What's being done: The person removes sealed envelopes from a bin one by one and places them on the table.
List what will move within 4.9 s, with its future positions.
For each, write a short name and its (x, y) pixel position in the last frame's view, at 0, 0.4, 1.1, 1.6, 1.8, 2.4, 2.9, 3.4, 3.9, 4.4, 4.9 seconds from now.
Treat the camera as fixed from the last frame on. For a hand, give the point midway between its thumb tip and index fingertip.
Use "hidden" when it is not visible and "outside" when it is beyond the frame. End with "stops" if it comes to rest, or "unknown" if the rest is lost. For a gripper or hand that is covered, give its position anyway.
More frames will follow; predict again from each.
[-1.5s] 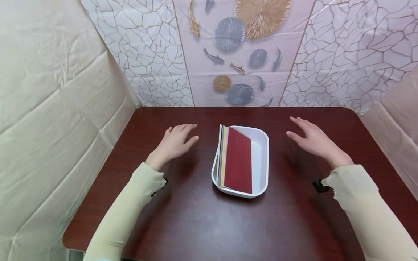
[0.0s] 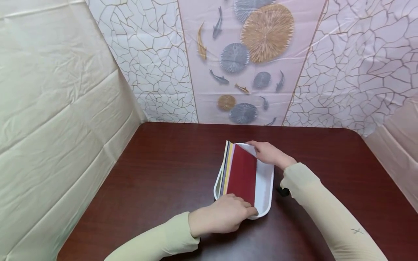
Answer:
white plastic bin: (245, 180) (242, 173) (236, 164) (237, 163) (237, 163) (237, 178) (237, 182) stops
dark red envelope: (242, 176) (241, 169) (235, 159) (236, 158) (236, 158) (237, 173) stops
left hand: (250, 213) (231, 199) (209, 164) (210, 162) (207, 163) (204, 179) (203, 184) (204, 170) stops
right hand: (254, 147) (265, 145) (271, 154) (272, 155) (272, 156) (276, 172) (276, 178) (275, 177) (274, 175) (270, 163) (256, 163)

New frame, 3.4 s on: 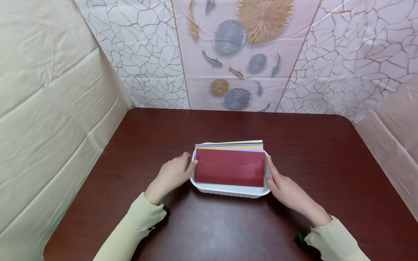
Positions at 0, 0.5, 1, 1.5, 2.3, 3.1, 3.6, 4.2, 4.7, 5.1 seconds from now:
right hand: (270, 166) (269, 164) (266, 152) (251, 152) (250, 153) (241, 156) (245, 158) (248, 160) (258, 162) (257, 160)

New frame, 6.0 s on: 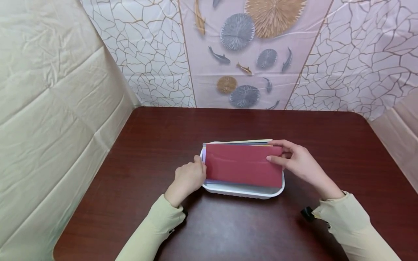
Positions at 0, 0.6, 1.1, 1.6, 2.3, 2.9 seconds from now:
dark red envelope: (244, 165) (250, 170) (251, 171) (251, 172) (253, 174) (261, 172)
right hand: (271, 150) (278, 153) (283, 156) (281, 164) (283, 171) (292, 167)

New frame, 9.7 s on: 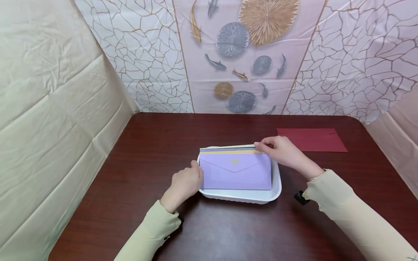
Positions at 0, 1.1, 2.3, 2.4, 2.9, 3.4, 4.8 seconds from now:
right hand: (259, 147) (244, 153) (251, 159) (254, 161) (262, 169) (263, 169) (266, 171)

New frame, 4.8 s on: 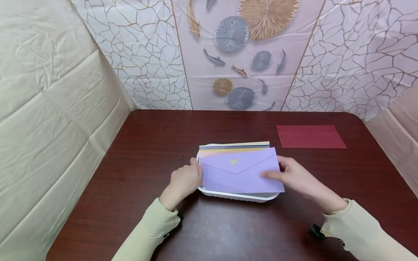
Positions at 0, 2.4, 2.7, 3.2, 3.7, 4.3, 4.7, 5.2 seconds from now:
lavender envelope: (242, 171) (325, 159) (326, 160) (325, 165) (325, 168) (324, 171) stops
right hand: (266, 169) (350, 156) (351, 158) (357, 162) (359, 168) (358, 171) stops

